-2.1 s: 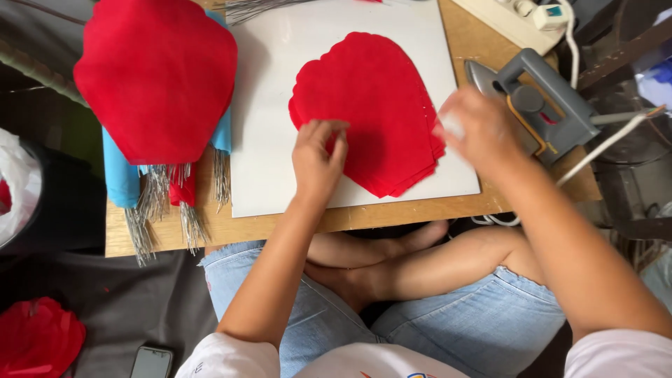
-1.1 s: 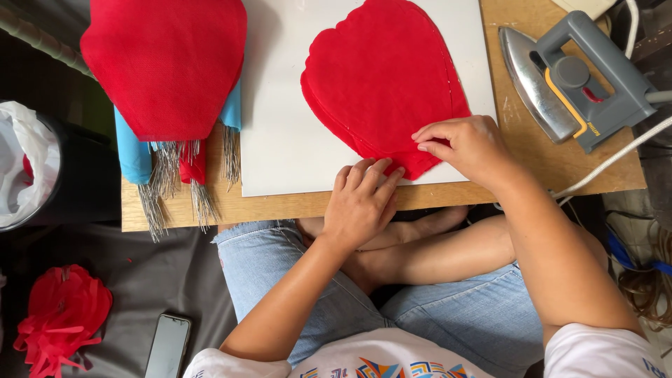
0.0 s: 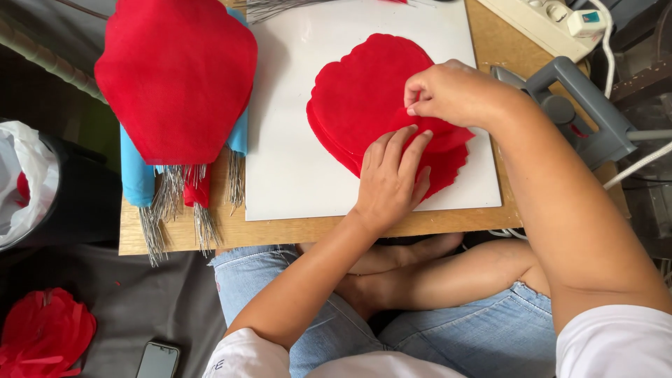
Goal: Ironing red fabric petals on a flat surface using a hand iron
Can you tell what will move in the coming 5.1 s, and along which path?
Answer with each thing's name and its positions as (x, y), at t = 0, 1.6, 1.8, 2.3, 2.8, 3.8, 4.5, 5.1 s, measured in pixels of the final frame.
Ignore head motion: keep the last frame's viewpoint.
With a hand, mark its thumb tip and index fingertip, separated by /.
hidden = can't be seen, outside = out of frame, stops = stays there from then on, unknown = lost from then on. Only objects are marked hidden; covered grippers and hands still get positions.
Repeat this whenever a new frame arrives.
grey hand iron: (567, 113) (567, 113) (567, 113) (567, 113) (567, 113) (548, 113) (395, 122) (393, 138)
single red fabric petal: (378, 94) (420, 34) (414, 97) (392, 120) (389, 120) (382, 123) stops
left hand: (422, 167)/(427, 132) (343, 84)/(339, 45) (330, 71)/(334, 59) (350, 61)/(348, 58) (347, 71)/(350, 53) (421, 161)/(395, 113) (398, 203)/(389, 169) (309, 67)/(332, 76)
right hand: (416, 112)/(418, 115) outside (519, 84)/(524, 85) (457, 158)/(457, 162) (455, 163)/(456, 168) (535, 66)/(573, 73) (363, 107)/(395, 87) (361, 123)/(392, 104)

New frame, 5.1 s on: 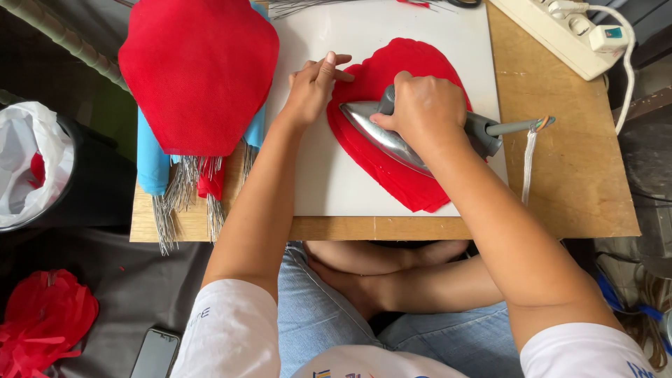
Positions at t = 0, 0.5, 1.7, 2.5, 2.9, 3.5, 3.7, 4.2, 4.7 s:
grey hand iron: (417, 133) (414, 151) (425, 111) (436, 107) (429, 93) (433, 87) (428, 75) (460, 57) (492, 116)
left hand: (331, 56)/(352, 67) (338, 63)/(351, 69) (417, 168)/(373, 125) (413, 169)/(372, 126) (415, 168)/(372, 125) (413, 168)/(373, 124) (413, 165)/(372, 122) (415, 165)/(374, 122) (381, 122)/(362, 85)
right hand: (378, 117)/(412, 99) (378, 137)/(407, 122) (387, 88)/(427, 67) (402, 77)/(442, 63) (392, 57)/(436, 43) (398, 61)/(438, 42) (390, 48)/(430, 31) (425, 27)/(467, 19) (458, 76)/(507, 69)

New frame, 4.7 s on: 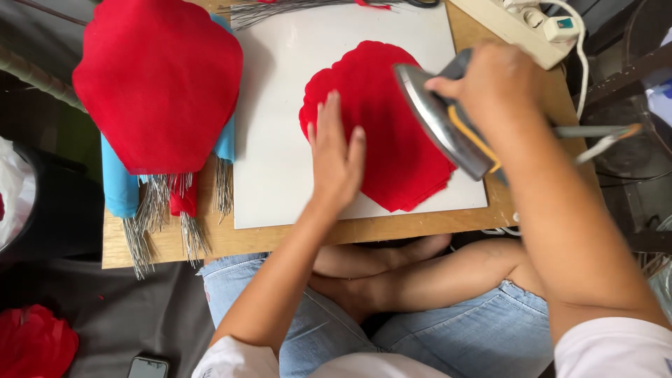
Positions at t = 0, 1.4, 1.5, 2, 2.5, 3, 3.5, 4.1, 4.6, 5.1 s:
grey hand iron: (467, 118) (487, 208) (496, 187) (420, 94) (418, 79) (494, 119) (465, 166) (537, 123) (546, 118) (546, 118)
left hand: (359, 133)/(337, 98) (343, 102)/(342, 65) (339, 124)/(350, 70) (376, 114)/(340, 76) (382, 118)/(342, 78) (364, 108)/(341, 79) (360, 111)/(343, 82) (280, 88)/(284, 63) (283, 88)/(293, 73) (399, 218)/(405, 203)
right hand: (430, 82)/(476, 72) (446, 203)/(477, 189) (454, 166)/(498, 159) (389, 73)/(426, 55) (388, 51)/(419, 39) (456, 92)/(498, 81) (424, 154)/(459, 134) (505, 91)/(555, 91) (416, 192)/(418, 179) (425, 171)/(420, 168)

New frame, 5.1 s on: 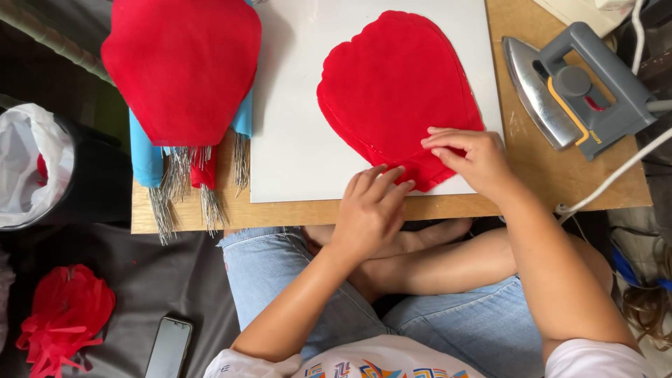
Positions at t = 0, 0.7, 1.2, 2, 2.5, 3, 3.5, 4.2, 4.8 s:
single red fabric petal: (399, 97) (390, 77) (386, 7) (351, 146) (356, 188) (229, 51) (171, 60) (186, 59) (184, 69)
left hand: (402, 199)/(409, 184) (443, 177)/(427, 136) (445, 162)/(423, 116) (276, 122)/(322, 112) (306, 124)/(325, 129) outside (98, 26)/outside (192, 42)/outside (412, 161)/(396, 114)
right hand: (434, 153)/(428, 150) (425, 103)/(428, 105) outside (487, 171)/(458, 159) (399, 226)/(396, 194) (259, 125)/(261, 109) (222, 118)/(223, 76) (299, 160)/(291, 132) (451, 155)/(453, 135)

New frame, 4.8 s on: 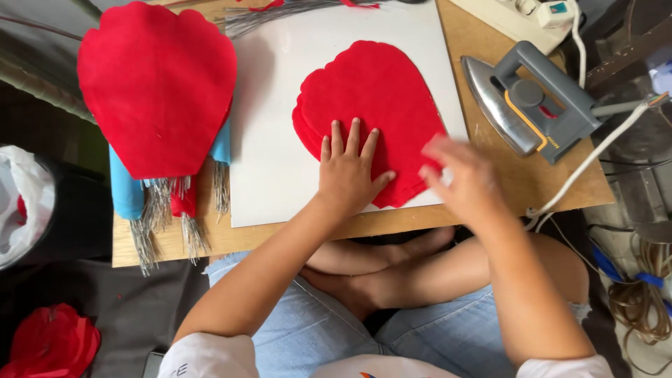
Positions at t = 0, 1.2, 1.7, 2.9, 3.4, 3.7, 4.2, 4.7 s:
grey hand iron: (527, 103) (387, 121) (387, 122) (383, 132) (383, 142) (384, 168) (415, 225) (400, 116)
stack of red fabric petals: (370, 123) (375, 141) (377, 140) (377, 140) (377, 136) (377, 134) (377, 131) (355, 125)
left hand: (394, 173)/(375, 127) (341, 158)/(340, 140) (339, 164)/(339, 150) unknown
right hand: (432, 164)/(431, 145) (385, 121)/(403, 88) (390, 130)/(406, 91) (363, 116)/(406, 104) (362, 134)/(405, 121) (364, 164)/(408, 153) (393, 238)/(427, 213) (382, 76)/(419, 77)

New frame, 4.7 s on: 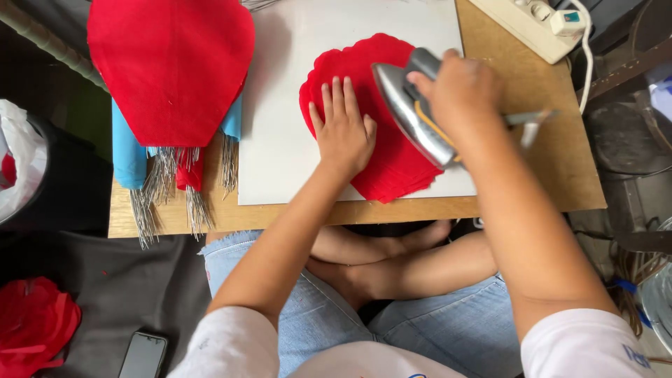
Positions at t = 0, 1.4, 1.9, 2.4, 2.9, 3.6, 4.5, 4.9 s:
grey hand iron: (430, 110) (404, 60) (452, 105) (451, 131) (435, 93) (441, 74) (419, 133) (412, 133)
stack of red fabric petals: (376, 118) (374, 114) (374, 114) (374, 114) (374, 114) (374, 114) (384, 131) (388, 132)
left hand: (366, 118)/(344, 83) (381, 117)/(343, 83) (385, 126)/(347, 91) (381, 125)/(349, 90) (384, 132)/(368, 92) (415, 127)/(375, 91) (389, 210)/(380, 177) (387, 217)/(380, 180)
right hand: (412, 71)/(447, 76) (387, 26)/(428, 21) (438, 70)/(483, 77) (446, 93)/(482, 83) (427, 53)/(466, 54) (431, 63)/(472, 57) (396, 111)/(426, 112) (384, 117)/(410, 104)

